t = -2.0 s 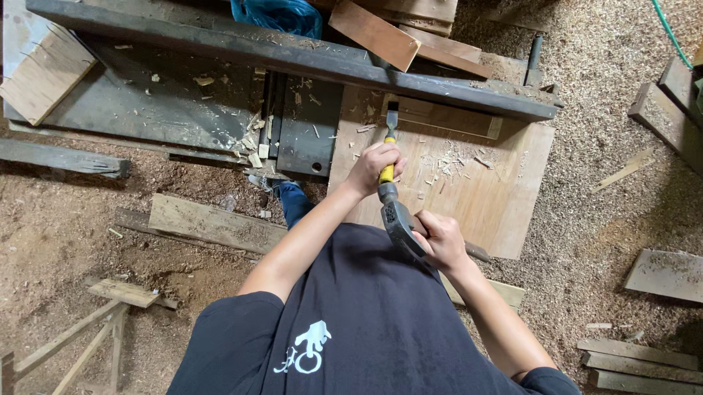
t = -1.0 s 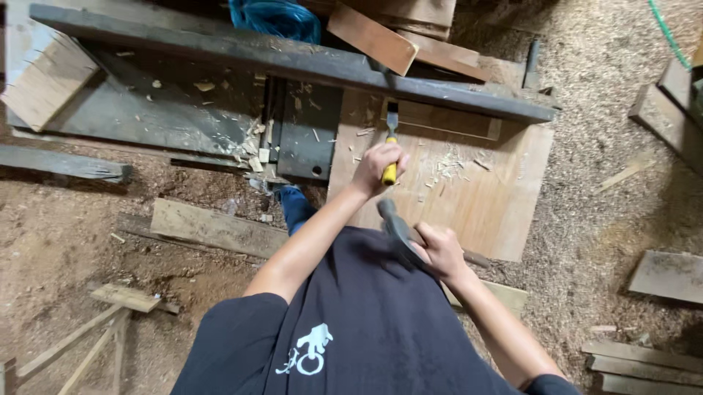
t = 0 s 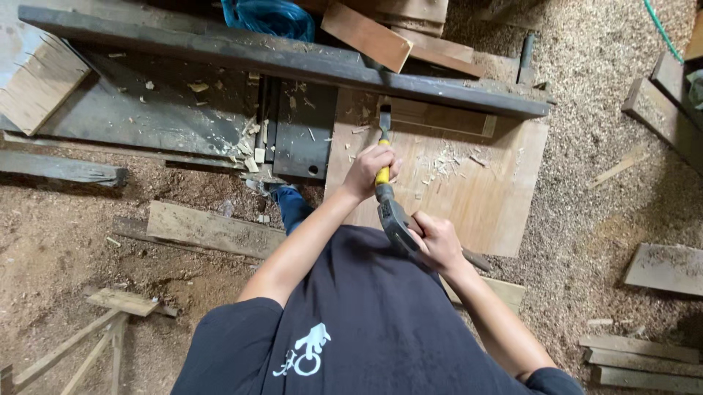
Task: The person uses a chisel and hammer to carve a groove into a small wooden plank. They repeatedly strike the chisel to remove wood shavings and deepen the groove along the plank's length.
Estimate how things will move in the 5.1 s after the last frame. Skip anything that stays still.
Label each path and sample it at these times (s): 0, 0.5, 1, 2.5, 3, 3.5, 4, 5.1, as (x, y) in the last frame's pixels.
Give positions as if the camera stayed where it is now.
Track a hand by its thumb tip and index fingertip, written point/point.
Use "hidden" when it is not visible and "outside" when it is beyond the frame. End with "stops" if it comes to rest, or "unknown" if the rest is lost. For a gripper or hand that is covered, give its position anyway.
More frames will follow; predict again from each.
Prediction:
claw hammer: (413, 227) (414, 225) (411, 238) (402, 221) (407, 227) (407, 231) (409, 219) (397, 215)

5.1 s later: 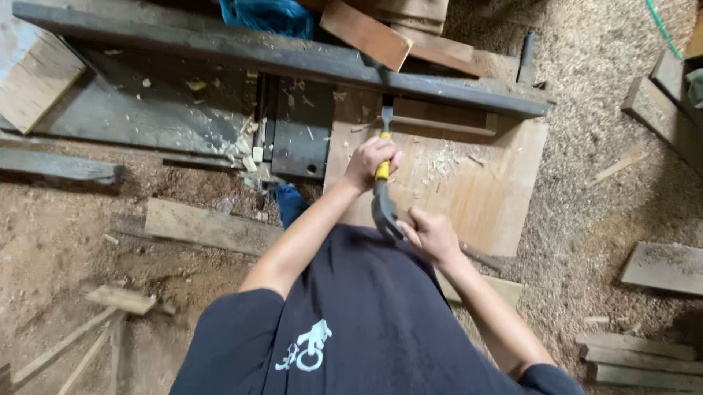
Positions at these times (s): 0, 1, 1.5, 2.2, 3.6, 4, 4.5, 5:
yellow-handled chisel: (386, 137) (388, 144) (378, 153) (413, 194) (445, 223) stops
claw hammer: (402, 221) (415, 223) (431, 206) (448, 222) (471, 234) stops
small pale wooden plank: (438, 114) (438, 114) (438, 114) (438, 114) (387, 176) (363, 194) (369, 191) (358, 198)
left hand: (400, 157)/(392, 160) (405, 164)/(393, 167) (393, 173)/(384, 174) (418, 225)/(437, 201) (376, 171)/(371, 167) (346, 181)/(341, 176) (348, 174)/(347, 176) (349, 180)/(343, 181)
right hand: (403, 228)/(420, 230) (409, 225)/(420, 227) (422, 205)/(425, 218) (427, 225)/(433, 219) (452, 237)/(461, 238) stops

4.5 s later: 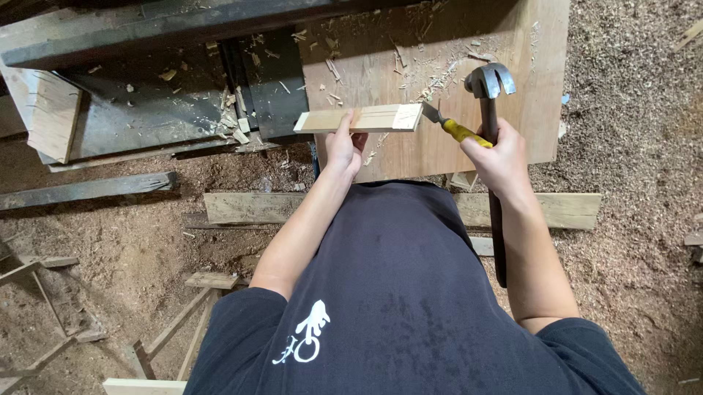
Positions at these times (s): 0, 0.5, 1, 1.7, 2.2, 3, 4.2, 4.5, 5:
small pale wooden plank: (358, 118) (351, 130) (347, 121) (350, 120) (356, 110) (359, 108) (381, 87) (383, 94) (387, 100)
left hand: (349, 111)/(351, 114) (353, 117)/(350, 120) (355, 111)/(344, 117) (359, 111)/(350, 112) (374, 110)/(358, 116) (362, 122)/(355, 85) (390, 91)/(389, 82) (389, 95)/(391, 86) (395, 104)/(393, 93)

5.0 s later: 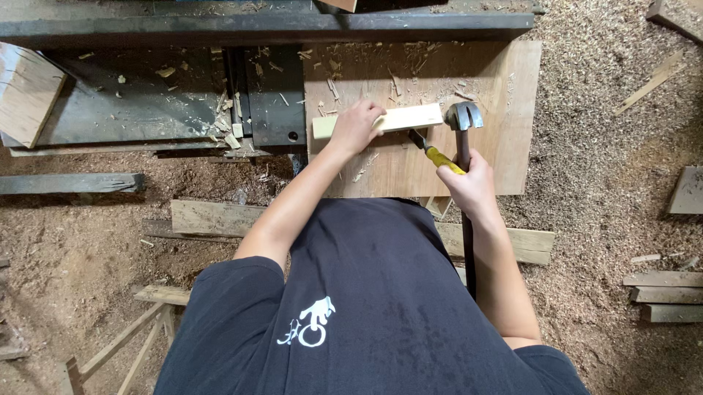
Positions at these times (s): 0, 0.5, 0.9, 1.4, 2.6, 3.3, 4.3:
yellow-handled chisel: (435, 154) (429, 161) (411, 147) (419, 152) (413, 136) (364, 156) (350, 151)
claw hammer: (464, 158) (469, 162) (445, 144) (453, 149) (433, 129) (452, 192) (413, 205)
left hand: (382, 126)/(381, 115) (370, 136)/(371, 113) (370, 148)/(368, 122) (363, 126)/(370, 110) (415, 147)/(417, 120) (382, 152)/(379, 147) (363, 157)/(364, 136)
right hand: (441, 167)/(454, 167) (449, 170)/(456, 172) (426, 153)/(432, 153) (433, 159)/(440, 160) (425, 119)/(415, 128) (432, 190)/(442, 199) (395, 199)/(401, 203)

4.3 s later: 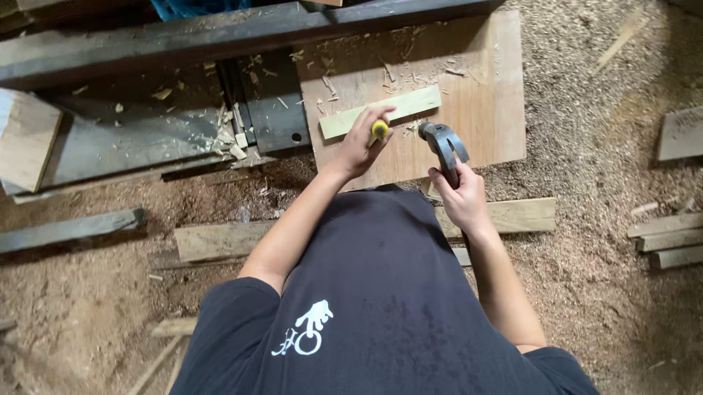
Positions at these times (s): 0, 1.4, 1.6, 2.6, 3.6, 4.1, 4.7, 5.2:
yellow-handled chisel: (380, 128) (368, 109) (372, 111) (381, 112) (369, 113) (391, 115) (402, 117) (408, 129)
claw hammer: (450, 173) (465, 136) (466, 137) (467, 137) (459, 127) (445, 124) (477, 129) (474, 137)
left hand: (394, 133)/(393, 111) (393, 99)/(381, 116) (397, 99)/(387, 114) (404, 98)/(392, 117) (389, 100)/(382, 119) (412, 114)/(410, 109) (418, 110)/(406, 118) (440, 136)/(434, 129)
right hand: (432, 170)/(437, 174) (446, 144)/(456, 146) (446, 144)/(457, 148) (449, 135)/(447, 133) (452, 120)/(445, 137) (433, 122)/(437, 139) (471, 126)/(457, 135) (471, 131)/(462, 147)

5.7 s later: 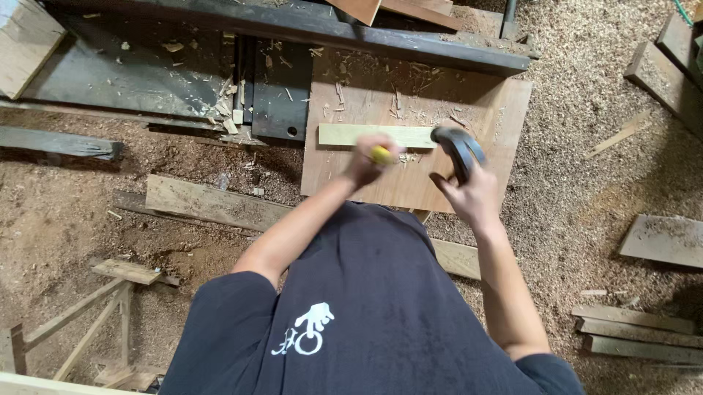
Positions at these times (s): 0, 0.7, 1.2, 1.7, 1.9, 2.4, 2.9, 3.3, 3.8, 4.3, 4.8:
yellow-handled chisel: (379, 155) (330, 141) (341, 150) (360, 138) (354, 136) (366, 143) (399, 156) (398, 156) (391, 163) (397, 163) (404, 167)
claw hammer: (464, 171) (420, 145) (391, 138) (425, 150) (408, 135) (410, 131) (453, 186) (455, 184) (442, 201) (432, 229) (430, 237)
small pale wooden plank: (378, 136) (390, 112) stops
left hand: (399, 148)/(392, 161) (349, 125)/(343, 140) (362, 140)/(354, 152) (381, 130)/(372, 141) (375, 126)/(370, 140) (383, 139)/(376, 145) (412, 173)/(408, 162) (414, 182)/(402, 177) (411, 182)/(394, 183) (418, 183)/(403, 180) (429, 178)/(412, 181)
right hand: (433, 178)/(450, 145) (403, 156)/(427, 147) (373, 142)/(396, 145) (408, 145)/(413, 135) (391, 129)/(393, 119) (397, 131)/(399, 115) (437, 180)/(439, 184) (436, 175)/(441, 185) (425, 191)/(430, 192) (414, 215)/(420, 213) (418, 234)/(420, 226)

